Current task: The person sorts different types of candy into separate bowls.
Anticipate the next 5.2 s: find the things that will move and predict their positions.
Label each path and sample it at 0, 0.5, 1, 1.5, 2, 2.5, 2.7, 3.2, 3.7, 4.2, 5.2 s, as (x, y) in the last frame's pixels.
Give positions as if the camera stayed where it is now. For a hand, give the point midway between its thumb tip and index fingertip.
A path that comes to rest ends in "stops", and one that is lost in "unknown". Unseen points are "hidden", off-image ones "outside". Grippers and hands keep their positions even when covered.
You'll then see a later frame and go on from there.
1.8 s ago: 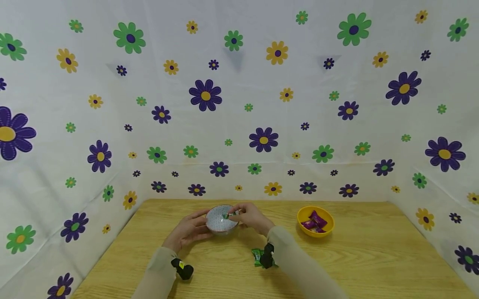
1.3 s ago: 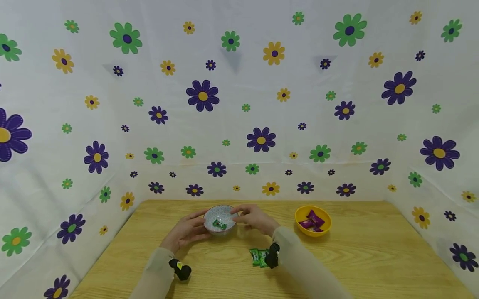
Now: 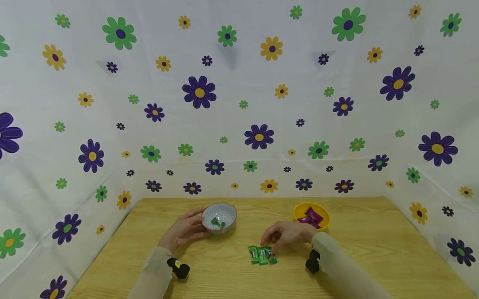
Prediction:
green wrapped candy: (270, 255) (270, 255) (270, 254) (270, 255) (270, 254) (270, 255) (269, 254) (269, 254) (268, 250) (263, 240) (242, 227)
right hand: (257, 242) (260, 244) (261, 246) (261, 246) (261, 246) (261, 247) (261, 247) (262, 247) (261, 244) (256, 234) (238, 223)

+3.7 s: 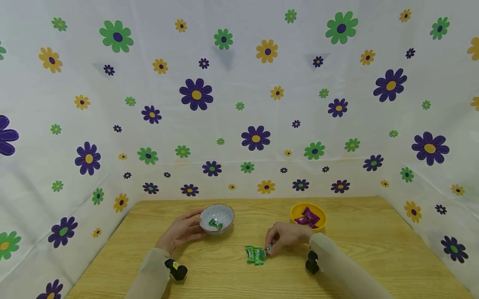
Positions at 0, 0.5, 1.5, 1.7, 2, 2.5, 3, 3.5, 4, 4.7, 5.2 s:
green wrapped candy: (266, 251) (261, 241) (240, 228) (235, 225) (228, 222) (220, 220) (215, 219) (219, 218) stops
right hand: (259, 244) (254, 235) (235, 224) (232, 220) (225, 218) (217, 216) (216, 214) (220, 216) (231, 224) (248, 240) (248, 245)

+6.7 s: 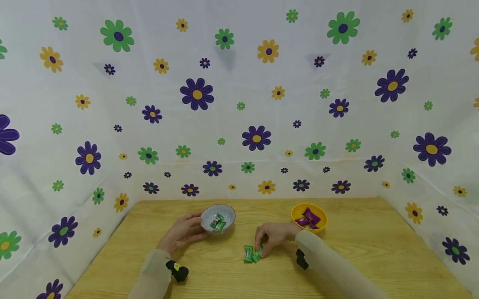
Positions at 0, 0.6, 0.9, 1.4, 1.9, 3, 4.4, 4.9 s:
green wrapped candy: (257, 255) (254, 249) (252, 247) (247, 242) (237, 234) (223, 220) stops
right hand: (251, 246) (249, 242) (247, 240) (242, 235) (233, 228) (220, 214) (228, 226) (236, 236)

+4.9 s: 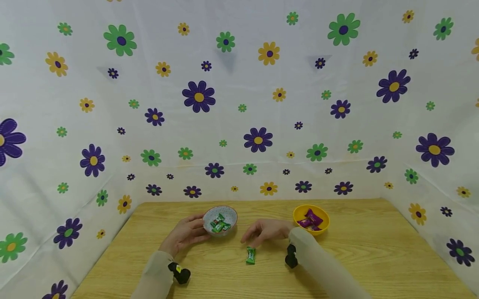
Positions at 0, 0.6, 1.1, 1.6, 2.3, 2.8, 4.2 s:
green wrapped candy: (251, 256) (250, 256) (246, 254) (248, 252) (248, 252) (249, 253) (227, 214)
right hand: (239, 238) (241, 243) (241, 245) (243, 245) (243, 244) (244, 243) (224, 209)

